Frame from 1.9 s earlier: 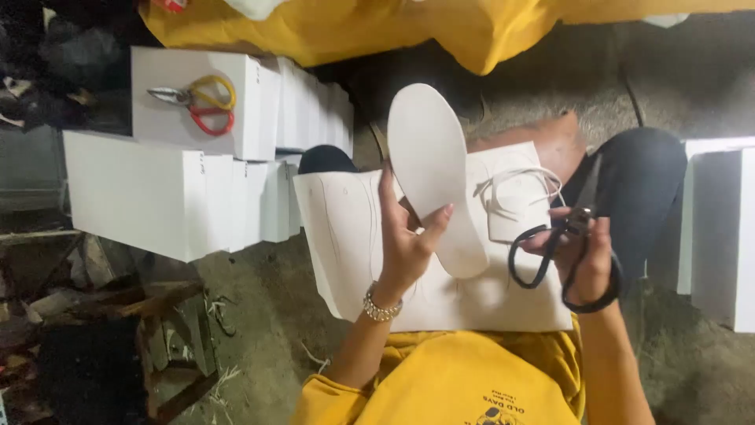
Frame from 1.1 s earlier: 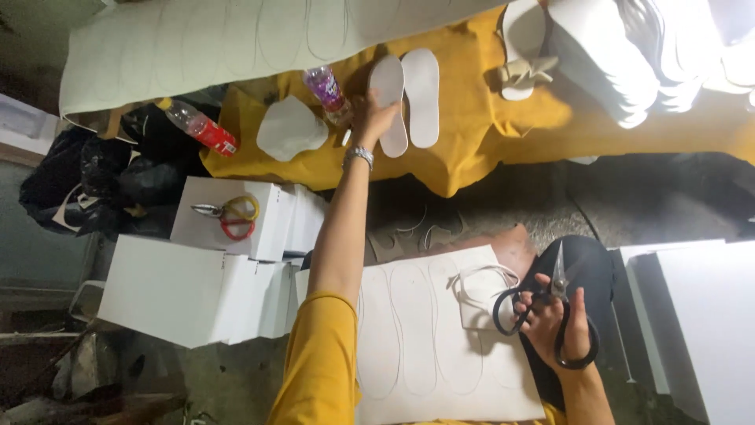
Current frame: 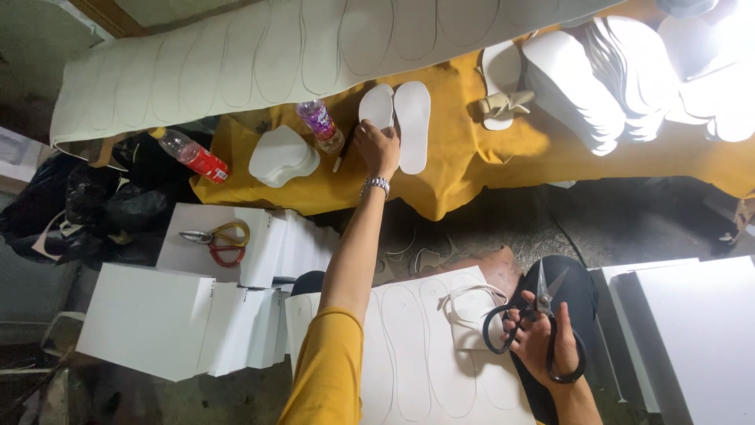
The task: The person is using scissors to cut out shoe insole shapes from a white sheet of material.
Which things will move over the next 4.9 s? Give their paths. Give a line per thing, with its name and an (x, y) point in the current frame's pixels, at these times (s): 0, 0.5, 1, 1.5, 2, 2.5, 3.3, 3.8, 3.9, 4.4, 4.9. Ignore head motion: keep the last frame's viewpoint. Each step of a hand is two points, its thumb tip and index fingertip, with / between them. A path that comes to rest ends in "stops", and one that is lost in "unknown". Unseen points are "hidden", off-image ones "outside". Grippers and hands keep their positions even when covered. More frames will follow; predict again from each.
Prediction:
cut-out white insole: (377, 120) (376, 125) (378, 119) (383, 117) (389, 161) (389, 161) hidden hidden hidden hidden hidden
black-handled scissors: (541, 316) (539, 316) (540, 316) (542, 318) (548, 313) (545, 311) (542, 311) (538, 309) (541, 314) outside outside
large white sheet with traced insole outlines: (413, 358) (413, 358) (413, 358) (413, 358) (413, 358) (413, 358) (413, 358) (391, 343) (394, 337) (408, 315) (409, 320)
white offcut scrap with thin trimmings: (474, 319) (474, 319) (474, 319) (474, 319) (474, 319) (475, 298) (419, 252) (400, 255) stops
left hand: (389, 127)/(369, 120) (430, 129)/(400, 125) (403, 128)/(363, 113) (394, 128)/(367, 113) (431, 324)/(411, 287) (468, 318)/(469, 287) (420, 272)/(382, 246) outside/(469, 399) outside/(463, 402) (478, 388)/(474, 380) (483, 393)/(485, 389)
right hand: (562, 303)/(525, 296) (559, 302)/(524, 297) (560, 302)/(525, 297) (560, 304)/(526, 297) (569, 303)/(532, 288) (558, 305)/(534, 293) (554, 305)/(531, 294) (552, 304)/(527, 295) (560, 308)/(527, 298) outside outside

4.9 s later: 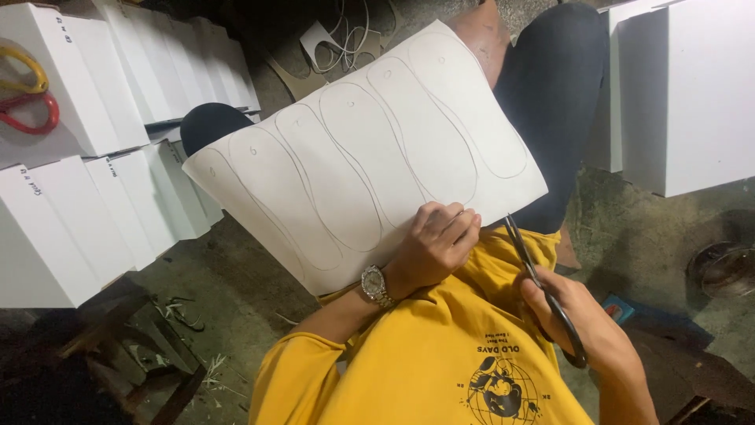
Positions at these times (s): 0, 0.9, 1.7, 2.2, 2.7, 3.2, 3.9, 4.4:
black-handled scissors: (537, 281) (525, 258) (519, 246) (511, 233) (507, 221) (503, 210) (495, 191) (493, 182)
large white sheet with traced insole outlines: (368, 159) (380, 155) (384, 159) (378, 156) (379, 158) (378, 165) (370, 169) (364, 172)
left hand: (475, 224)/(476, 220) (489, 217)/(488, 216) (495, 238)/(495, 229) (487, 241)/(488, 234) (485, 256)/(482, 253) (484, 262)/(482, 257) (486, 261)/(477, 263) (479, 264)/(474, 266)
right hand: (518, 279)/(532, 310) (509, 262)/(520, 286) (505, 245)/(518, 277) (495, 228)/(511, 263) (486, 218)/(503, 254) (484, 210)/(507, 244) (474, 191)/(514, 222) (473, 184)/(520, 207)

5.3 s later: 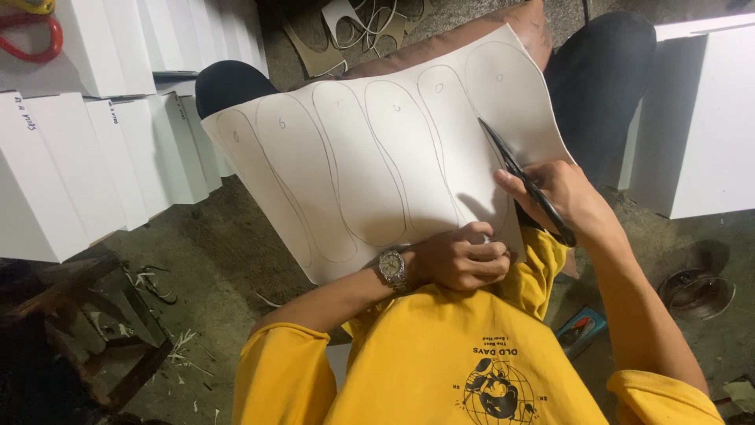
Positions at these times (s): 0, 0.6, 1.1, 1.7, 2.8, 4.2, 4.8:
black-handled scissors: (520, 177) (514, 172) (516, 167) (508, 161) (509, 156) (505, 138) (501, 124)
left hand: (512, 269)/(499, 269) (509, 271)/(499, 270) (523, 238)/(524, 235) (478, 47)/(456, 50) (480, 49)/(460, 51) (484, 26)/(479, 47) (470, 4)/(479, 31)
right hand: (500, 173)/(532, 209) (496, 164)/(527, 203) (493, 166)/(518, 201) (482, 162)/(518, 194) (482, 156)/(528, 188) (478, 134)/(520, 169) (470, 119)/(520, 155)

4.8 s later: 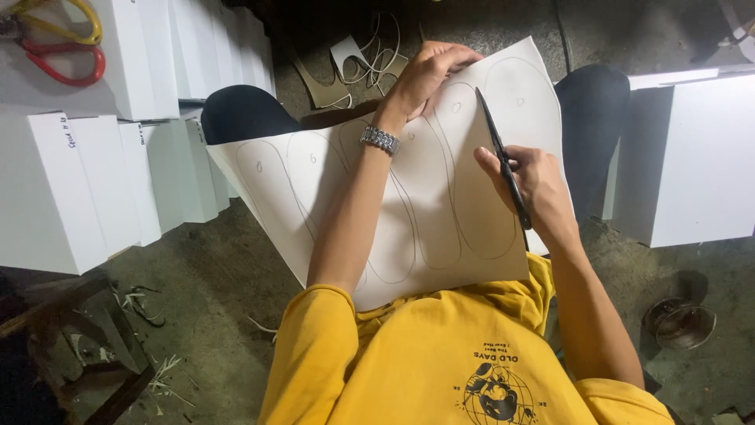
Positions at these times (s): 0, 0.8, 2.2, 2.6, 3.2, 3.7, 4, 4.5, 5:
black-handled scissors: (503, 157) (501, 140) (661, 209) (607, 220) (556, 270) (548, 265) (547, 264) (562, 269) (556, 272)
large white sheet with traced insole outlines: (401, 191) (387, 198) (375, 264) stops
white strip with one insole outline: hidden (525, 113) (575, 202) (480, 220) (485, 219) (467, 211) (462, 213) (478, 223) (485, 224)
left hand: (475, 55)/(482, 77) (478, 53)/(494, 69) (565, 142)/(558, 143) (506, 236)/(481, 209) (516, 239)/(489, 214) (505, 239)/(461, 194) (506, 235)/(461, 194) (521, 245)/(480, 208) (504, 228)/(487, 203)
right hand: (475, 152)/(520, 185) (475, 135)/(518, 166) (583, 222)/(587, 189) (565, 232)/(561, 167) (517, 302)/(524, 242) (503, 296)/(533, 252) (502, 293)/(532, 253) (518, 302)/(540, 258) (512, 300)/(541, 266)

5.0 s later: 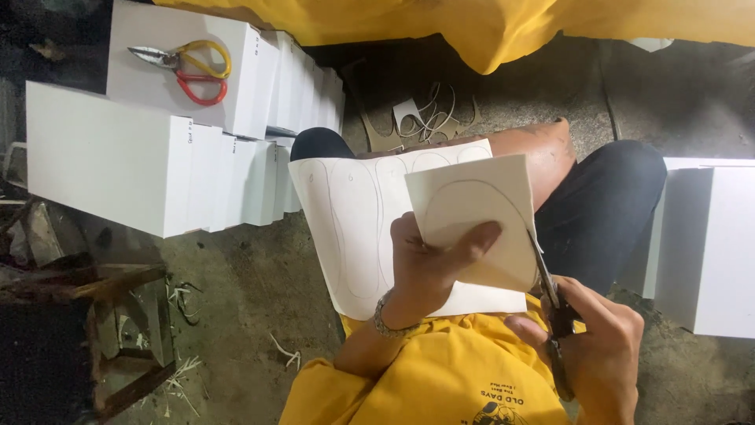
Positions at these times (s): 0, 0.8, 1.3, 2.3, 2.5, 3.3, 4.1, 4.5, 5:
black-handled scissors: (553, 301) (550, 306) (552, 304) (560, 303) (559, 301) (556, 304) (554, 305) (564, 293) (539, 273)
white strip with one insole outline: (477, 224) (473, 242) (482, 246) (493, 263) (491, 261) (495, 265) (482, 275) (472, 284) (458, 291)
left hand: (492, 231)/(484, 214) (490, 244)/(478, 216) (495, 252)/(487, 223) (504, 268)/(500, 254) (502, 269)/(498, 252) (506, 275)/(505, 259) (506, 286)/(517, 277) (416, 235)/(437, 252) (511, 299)/(511, 288)
right hand: (507, 319)/(541, 296) (504, 322)/(535, 284) (508, 330)/(541, 291) (513, 326)/(549, 283) (515, 330)/(549, 282) (516, 334)/(551, 290) (510, 329)/(553, 291) (518, 317)/(551, 270) (509, 276)/(530, 262)

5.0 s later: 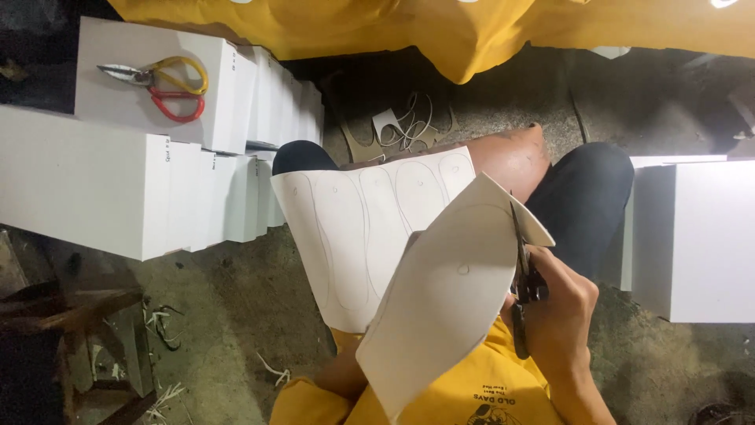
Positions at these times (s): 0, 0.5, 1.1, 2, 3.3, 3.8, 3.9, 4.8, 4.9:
black-handled scissors: (524, 274) (514, 287) (520, 297) (524, 302) (534, 308) (530, 304) (530, 303) (541, 301) (540, 300)
white strip with one insole outline: (446, 295) (438, 245) (435, 251) (412, 252) (406, 231) (391, 222) (391, 222) (424, 218) (429, 226)
left hand: (498, 300)/(497, 289) (495, 249)/(488, 232) (494, 259)/(465, 224) (477, 266)/(487, 261) (481, 296)/(459, 242) (465, 270)/(431, 225) (464, 270)/(421, 224) (470, 280)/(423, 217) (458, 256)/(433, 223)
right hand: (496, 279)/(515, 264) (475, 285)/(505, 258) (482, 310)/(505, 270) (480, 320)/(500, 275) (488, 330)/(525, 296) (488, 329)/(524, 294) (487, 326)/(518, 289) (502, 327)/(531, 288) (502, 323)/(531, 290)

